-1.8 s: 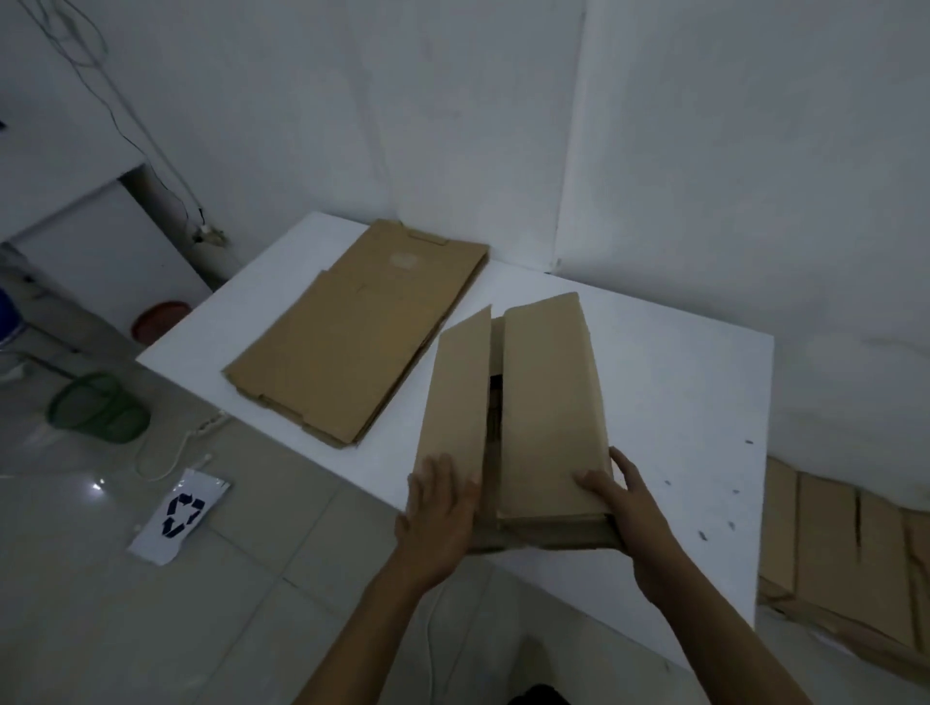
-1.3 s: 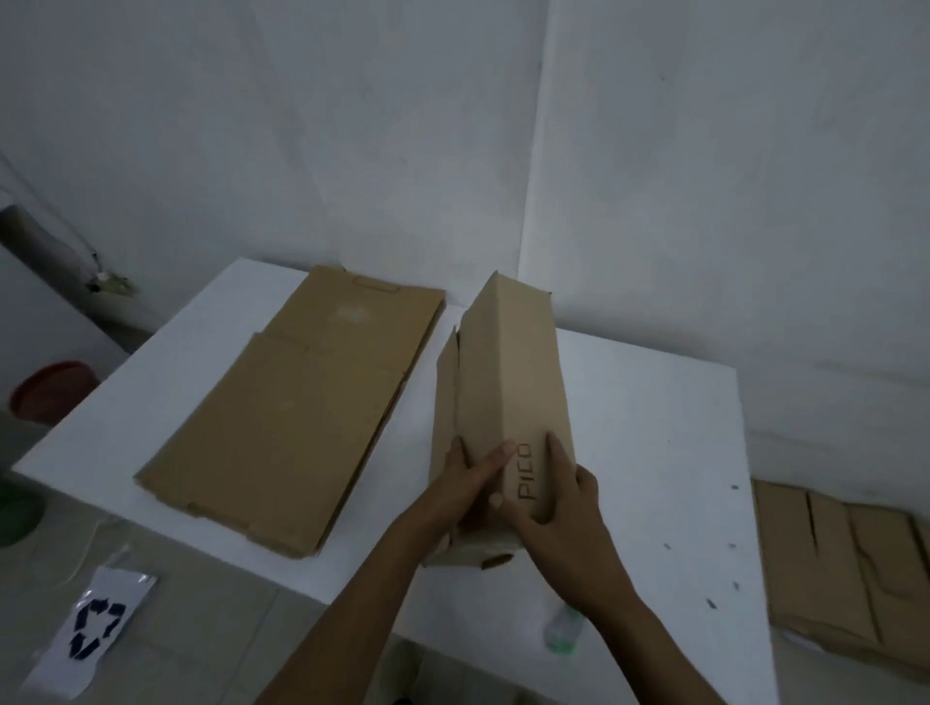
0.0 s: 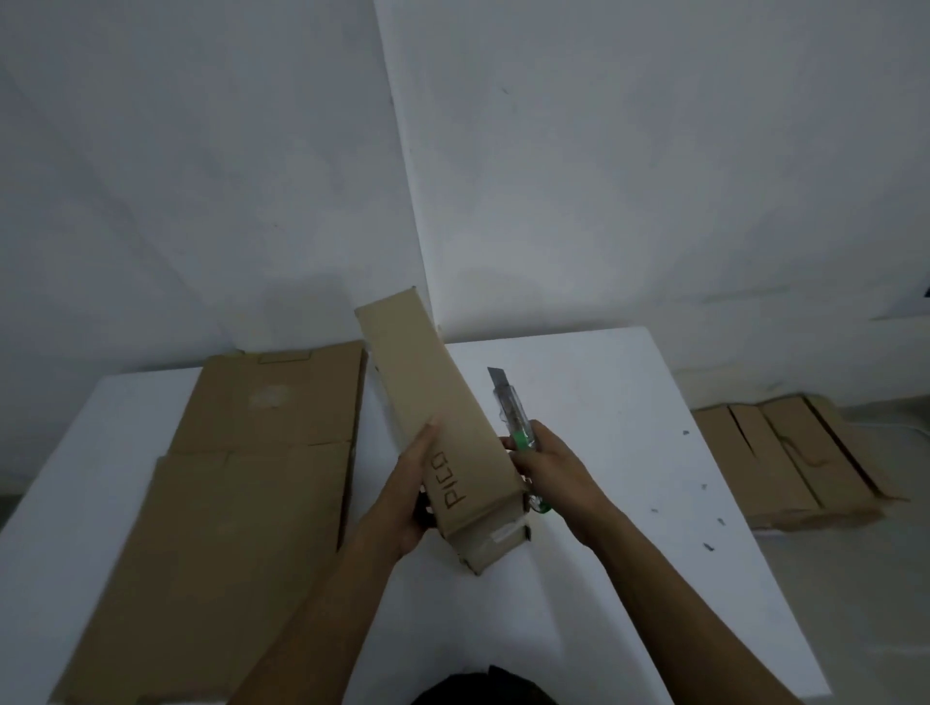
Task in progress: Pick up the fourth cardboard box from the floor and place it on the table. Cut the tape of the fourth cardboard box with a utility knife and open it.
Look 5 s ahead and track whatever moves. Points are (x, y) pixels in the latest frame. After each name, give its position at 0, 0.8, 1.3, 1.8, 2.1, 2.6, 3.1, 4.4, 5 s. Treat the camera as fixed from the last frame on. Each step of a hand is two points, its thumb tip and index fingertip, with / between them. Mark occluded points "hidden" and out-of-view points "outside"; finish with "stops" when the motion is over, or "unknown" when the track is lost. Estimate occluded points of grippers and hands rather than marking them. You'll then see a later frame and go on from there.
taped cardboard box with yellow print inside: (443, 429) (494, 467) (511, 478) (543, 505) (543, 500) (544, 502) stops
green and clear utility knife: (519, 436) (568, 468) (584, 491) (531, 450) (462, 456) (457, 456) (456, 454) (611, 532) (685, 568)
left hand: (441, 418)/(464, 441) (495, 532)/(467, 526) (460, 451)/(425, 411) (439, 483)/(419, 459) (439, 481)/(417, 453) (438, 482)/(417, 457) (439, 482)/(417, 455) (488, 499)/(465, 455) (484, 496)/(465, 453)
right hand: (512, 448)/(503, 444) (553, 486)/(550, 480) (576, 518)/(579, 520) (533, 458)/(528, 460) (467, 457)/(465, 447) (461, 453)/(467, 448) (466, 454)/(472, 455) (642, 542)/(640, 540) (715, 575)/(705, 567)

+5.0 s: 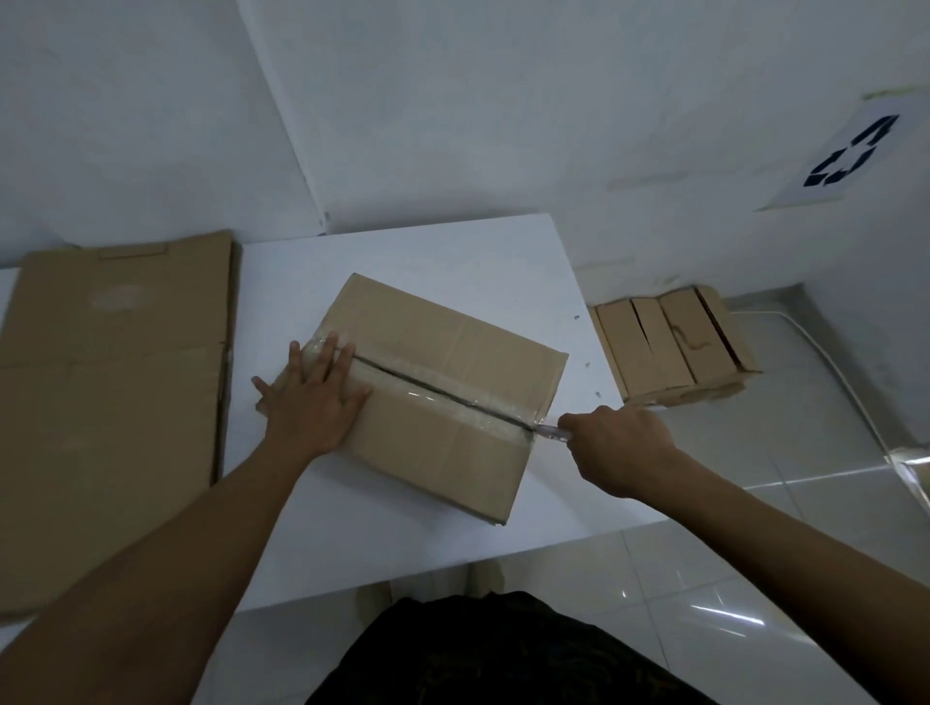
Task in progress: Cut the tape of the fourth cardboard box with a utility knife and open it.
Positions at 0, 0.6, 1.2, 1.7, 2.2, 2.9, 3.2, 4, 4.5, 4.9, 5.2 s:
taped cardboard box with yellow print inside: (427, 392) (422, 388) (412, 381) (413, 379) (405, 377) (412, 385) (410, 385) (409, 387) (409, 384) stops
green and clear utility knife: (557, 433) (606, 454) (583, 463) (560, 448) (543, 468) (570, 467) (562, 456) (559, 441) (561, 402) (548, 392) (547, 386)
left hand: (365, 385)/(347, 345) (526, 422)/(530, 395) (551, 375)/(502, 318) (545, 370)/(506, 317) (545, 363)/(504, 320) (511, 453)/(480, 391) (512, 451)/(486, 396) (511, 463)/(499, 402) (522, 418)/(492, 367) (516, 417)/(494, 369) (469, 403)/(423, 366)
right hand: (576, 435)/(570, 430) (596, 442)/(590, 452) (576, 432)/(561, 446) (553, 419)/(542, 439) (538, 452)/(529, 473) (558, 462)/(557, 455) (544, 454)/(544, 442) (549, 431)/(546, 431) (535, 379)/(535, 396) (525, 382)/(525, 389) (526, 374)/(525, 381)

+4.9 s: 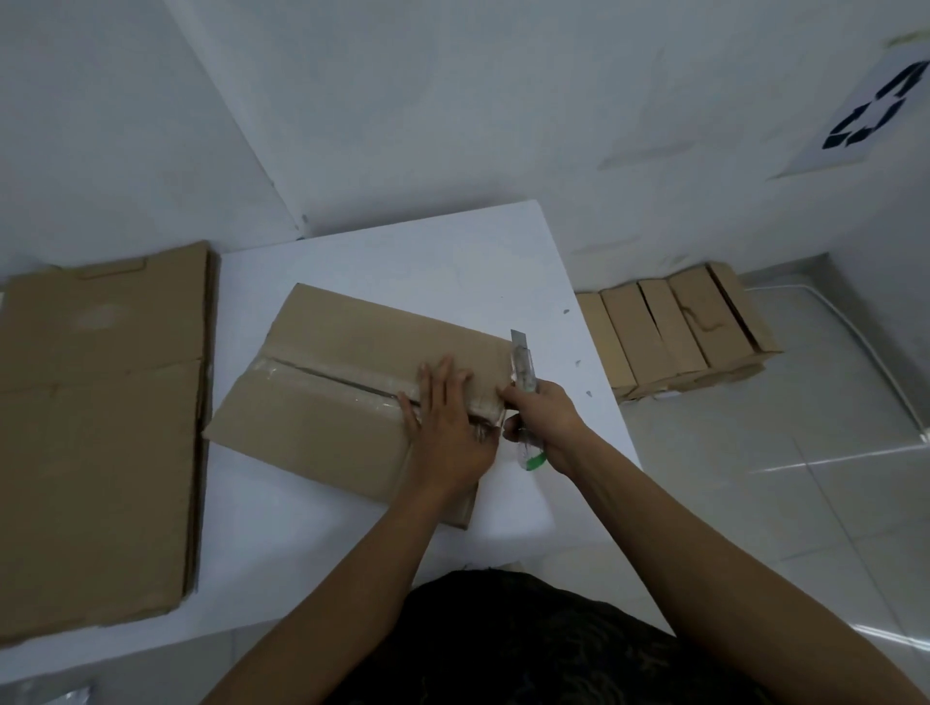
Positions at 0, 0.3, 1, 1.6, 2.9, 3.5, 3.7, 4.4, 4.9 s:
taped cardboard box with yellow print inside: (375, 395) (372, 392) (375, 361) (366, 363) (355, 378) (351, 376) (348, 377) (340, 383) (334, 395)
green and clear utility knife: (526, 398) (525, 392) (488, 534) (495, 431) (500, 465) (469, 445) (459, 454) (515, 475) (508, 452)
left hand: (495, 425)/(470, 375) (439, 415)/(395, 376) (346, 349)/(318, 274) (319, 401)/(314, 469) (470, 379)/(435, 306) (465, 368)/(436, 302) (463, 371)/(434, 305) (452, 432)/(403, 364) (414, 461)/(406, 395)
right hand: (501, 389)/(502, 396) (503, 380)/(501, 387) (476, 507)/(465, 517) (459, 429)/(475, 429) (492, 438)/(485, 454) (461, 415)/(456, 437) (449, 428)/(445, 450) (492, 442)/(495, 468) (476, 429)/(487, 356)

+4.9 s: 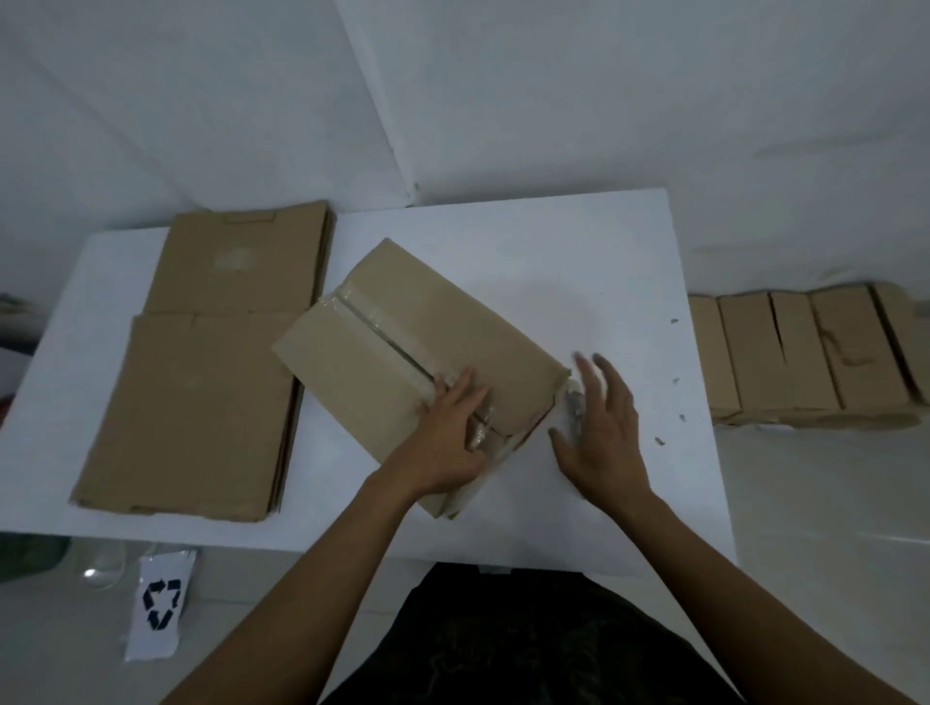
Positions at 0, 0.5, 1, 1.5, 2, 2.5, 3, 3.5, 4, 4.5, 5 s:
taped cardboard box with yellow print inside: (418, 371) (407, 361) (434, 340) (418, 383) (419, 387) (381, 355) (399, 347) (402, 350) (383, 355) (400, 360) (299, 290)
left hand: (483, 451)/(486, 383) (484, 427)/(468, 427) (448, 450)/(443, 458) (331, 562)/(334, 535) (381, 435)/(363, 404) (408, 395)/(439, 392) (416, 424)/(423, 402) (318, 356)/(290, 310) (478, 436)/(482, 417) (466, 489)/(490, 467) (354, 340)/(356, 325)
right hand: (551, 432)/(577, 360) (487, 421)/(486, 352) (569, 304)/(580, 286) (594, 319)/(603, 326) (636, 327)/(629, 347) (544, 356)/(533, 359) (441, 420)/(501, 386) (464, 452)/(522, 429) (470, 449)/(505, 423) (507, 468)/(536, 459) (411, 375)/(429, 338)

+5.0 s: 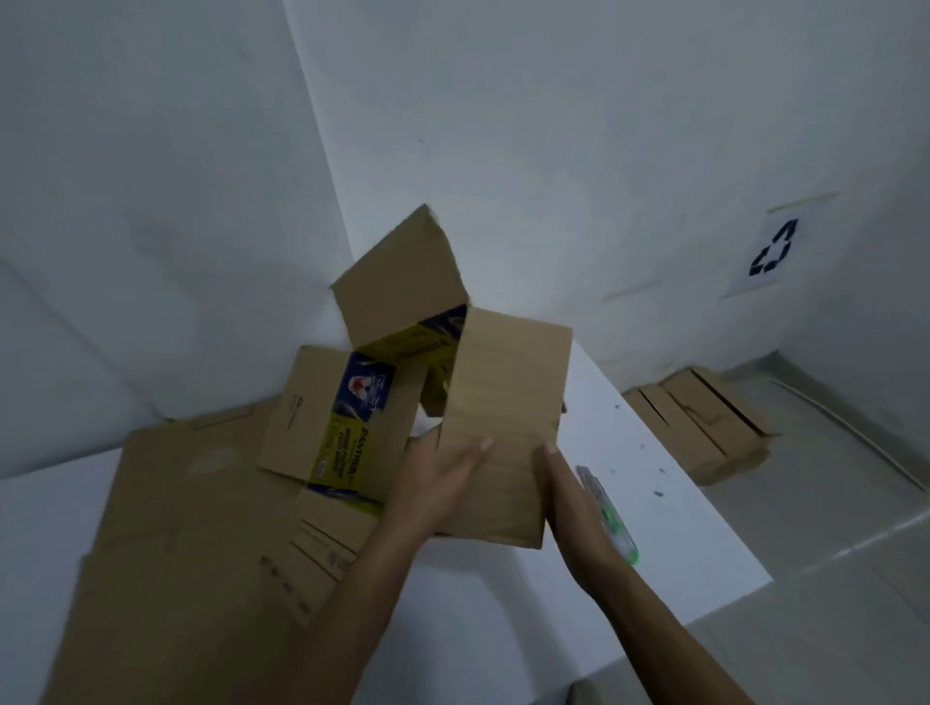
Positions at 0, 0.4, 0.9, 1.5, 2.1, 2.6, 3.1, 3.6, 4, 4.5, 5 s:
taped cardboard box with yellow print inside: (429, 414) (355, 359) (380, 386) (445, 401) (432, 422) (466, 518) (468, 534) (408, 513) (299, 559) (233, 585) (244, 586)
left hand: (496, 432)/(483, 427) (340, 376)/(353, 369) (346, 396)/(366, 390) (429, 427)/(383, 342) (360, 349)/(354, 367) (380, 506)/(336, 491) (383, 514)/(389, 519) (316, 511)/(334, 502) (127, 567)/(128, 555) (2, 645)/(14, 602) (53, 684)/(52, 637)
right hand: (546, 443)/(527, 427) (509, 400)/(479, 432) (431, 436)/(419, 446) (547, 320)/(547, 321) (507, 379)/(510, 370) (524, 482)/(547, 467) (519, 475)/(543, 484) (509, 462)/(502, 476) (383, 472)/(373, 474) (278, 511)/(294, 505) (263, 607)/(309, 566)

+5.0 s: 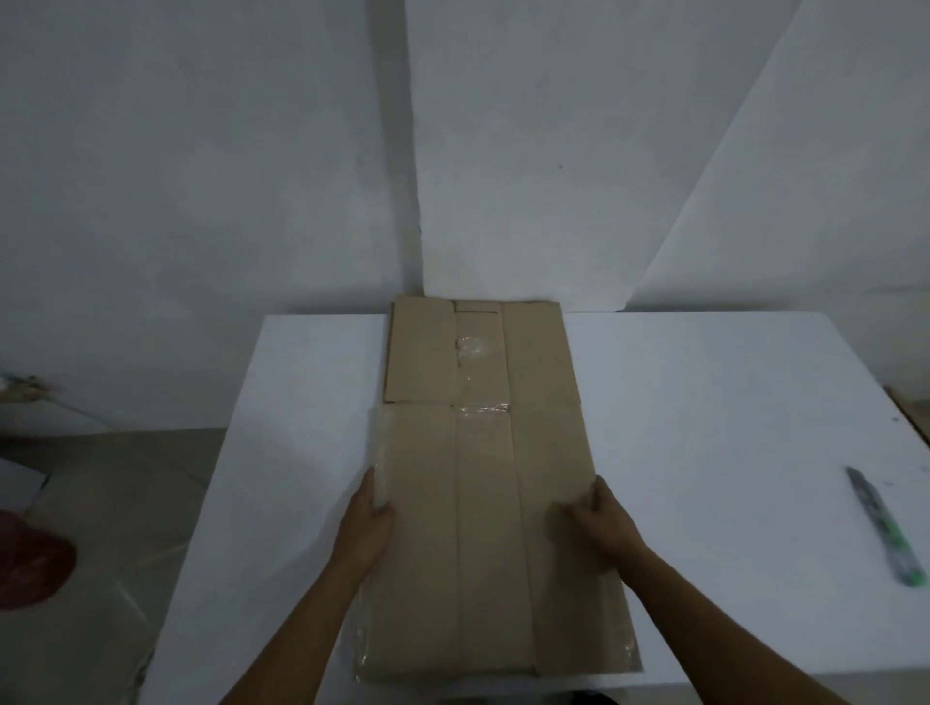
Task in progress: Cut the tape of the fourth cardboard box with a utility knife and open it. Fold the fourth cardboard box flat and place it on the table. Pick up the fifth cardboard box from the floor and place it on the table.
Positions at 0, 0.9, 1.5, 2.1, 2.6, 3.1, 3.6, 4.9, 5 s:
taped cardboard box with yellow print inside: (487, 472) (494, 429) (494, 429) hidden hidden hidden hidden hidden hidden
water-stained cardboard box: (906, 442) (906, 442) (906, 442) (906, 442) (906, 442) (906, 442) (905, 438) outside outside
left hand: (388, 510)/(373, 469) (572, 547)/(548, 495) outside outside outside outside outside/(905, 467) outside outside
right hand: (561, 505)/(586, 480) (773, 563)/(758, 551) outside outside outside outside outside outside outside

